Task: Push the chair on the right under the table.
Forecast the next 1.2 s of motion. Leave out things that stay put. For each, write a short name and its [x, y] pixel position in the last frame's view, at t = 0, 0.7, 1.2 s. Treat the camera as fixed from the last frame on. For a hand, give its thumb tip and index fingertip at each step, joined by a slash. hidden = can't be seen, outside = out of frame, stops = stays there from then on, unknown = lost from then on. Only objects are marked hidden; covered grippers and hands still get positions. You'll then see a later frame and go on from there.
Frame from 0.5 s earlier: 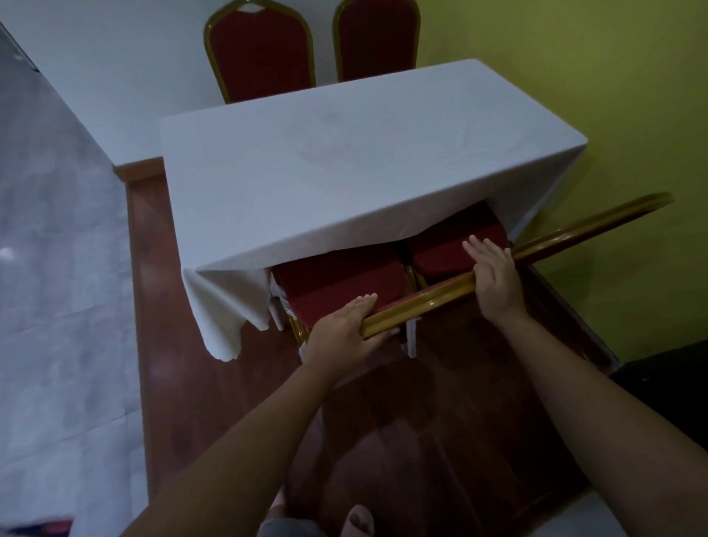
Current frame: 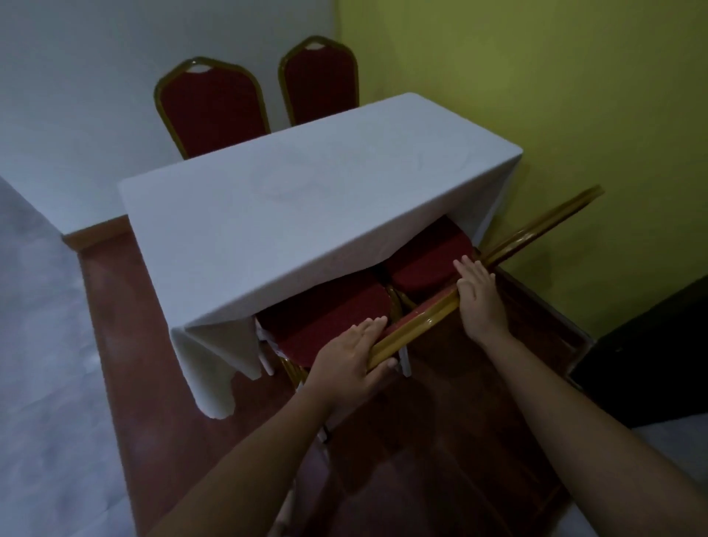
red padded chair with gold frame: [360, 329] [305, 352] [305, 352]
left hand: [394, 356]/[382, 312] [339, 324]/[348, 296] [314, 241]/[313, 208]
right hand: [465, 278]/[457, 260] [408, 311]/[436, 282] [392, 266]/[419, 248]

